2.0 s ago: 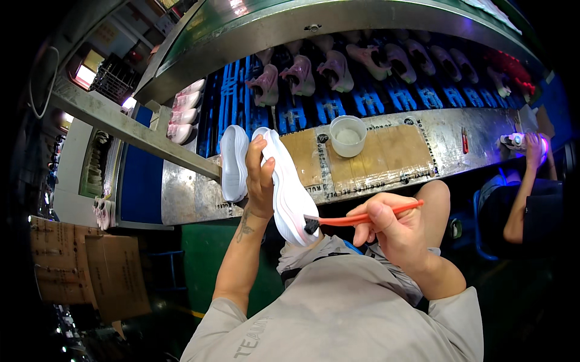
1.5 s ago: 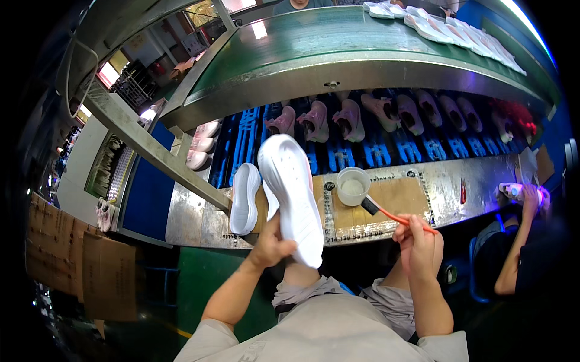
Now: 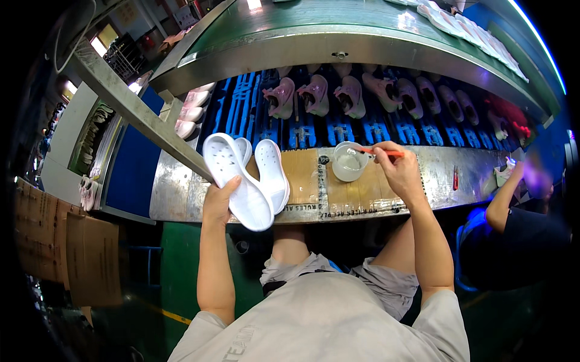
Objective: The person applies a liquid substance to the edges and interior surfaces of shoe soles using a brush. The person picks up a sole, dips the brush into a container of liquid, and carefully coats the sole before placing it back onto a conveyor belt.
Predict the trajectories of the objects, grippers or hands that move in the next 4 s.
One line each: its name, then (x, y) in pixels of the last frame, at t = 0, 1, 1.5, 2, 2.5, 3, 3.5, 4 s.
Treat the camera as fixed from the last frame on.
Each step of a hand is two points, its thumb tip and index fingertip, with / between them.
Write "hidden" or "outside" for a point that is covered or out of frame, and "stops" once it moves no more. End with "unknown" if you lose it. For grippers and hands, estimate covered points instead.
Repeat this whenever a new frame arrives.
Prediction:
orange-handled brush: (373, 152) (351, 180) (344, 221) (344, 221) (341, 214) (385, 207) (369, 200) (358, 154)
white and pink shoe sole: (237, 182) (287, 235) (278, 189) (254, 185) (270, 189) outside outside outside
white and pink shoe sole: (273, 175) (273, 175) (273, 175) (273, 175) (273, 175) (273, 175) (273, 175) (274, 190)
left hand: (238, 180)/(233, 170) (268, 215)/(310, 229) (258, 194)/(278, 166) (283, 227)/(259, 172) (290, 234)/(269, 183) outside (253, 162)/(232, 149) (267, 197)/(275, 190)
right hand: (379, 149)/(375, 149) (355, 180)/(347, 180) (350, 225)/(344, 218) (349, 220)/(341, 223) (354, 207)/(338, 212) (401, 207)/(387, 204) (376, 200)/(366, 198) (356, 151)/(357, 150)

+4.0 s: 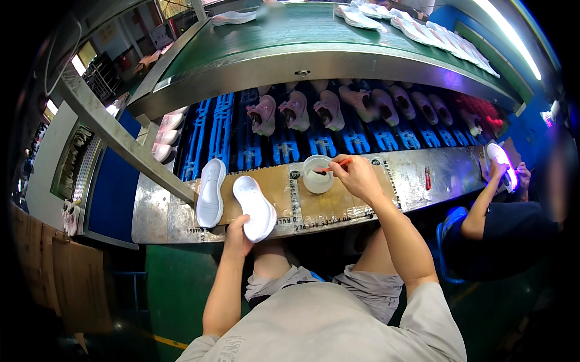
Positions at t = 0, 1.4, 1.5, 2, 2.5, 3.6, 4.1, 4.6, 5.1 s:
orange-handled brush: (333, 167) (309, 196) (312, 210) (315, 217) (310, 253) (358, 207) (349, 221) (330, 168) (327, 163)
white and pink shoe sole: (255, 208) (260, 202) (250, 198) (239, 229) (249, 226) (248, 153) (230, 20) stops
white and pink shoe sole: (211, 192) (211, 192) (211, 192) (211, 192) (211, 192) (211, 192) (211, 192) (215, 195) (239, 226)
left hand: (249, 216)/(255, 208) (256, 239)/(274, 201) (250, 235)/(266, 197) (274, 228)/(255, 190) (262, 205)/(239, 182) (206, 175)/(263, 147) (230, 106)/(239, 100) (214, 195)/(204, 191) (222, 221)/(244, 205)
right hand: (332, 163)/(333, 163) (315, 200)/(310, 192) (319, 214)/(312, 209) (318, 217)/(311, 218) (317, 253)/(307, 251) (372, 205)/(360, 205) (358, 219)/(349, 220) (331, 165)/(330, 165) (328, 163)/(327, 161)

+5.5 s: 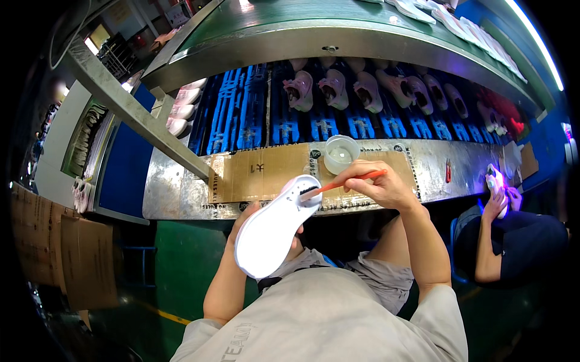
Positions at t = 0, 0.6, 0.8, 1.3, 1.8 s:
orange-handled brush: (343, 183) (338, 189) (336, 208) (340, 213) (330, 216)
white and pink shoe sole: (275, 227) (283, 210) (276, 188) (244, 177) (246, 200)
left hand: (253, 201)/(298, 210) (262, 201)/(293, 186) (254, 189)/(276, 164) (268, 216)/(246, 161) (285, 225)/(253, 165)
right hand: (348, 182)/(341, 181) (343, 187)/(337, 187) (344, 208)/(336, 206) (344, 210)/(337, 213) (340, 209)/(326, 213)

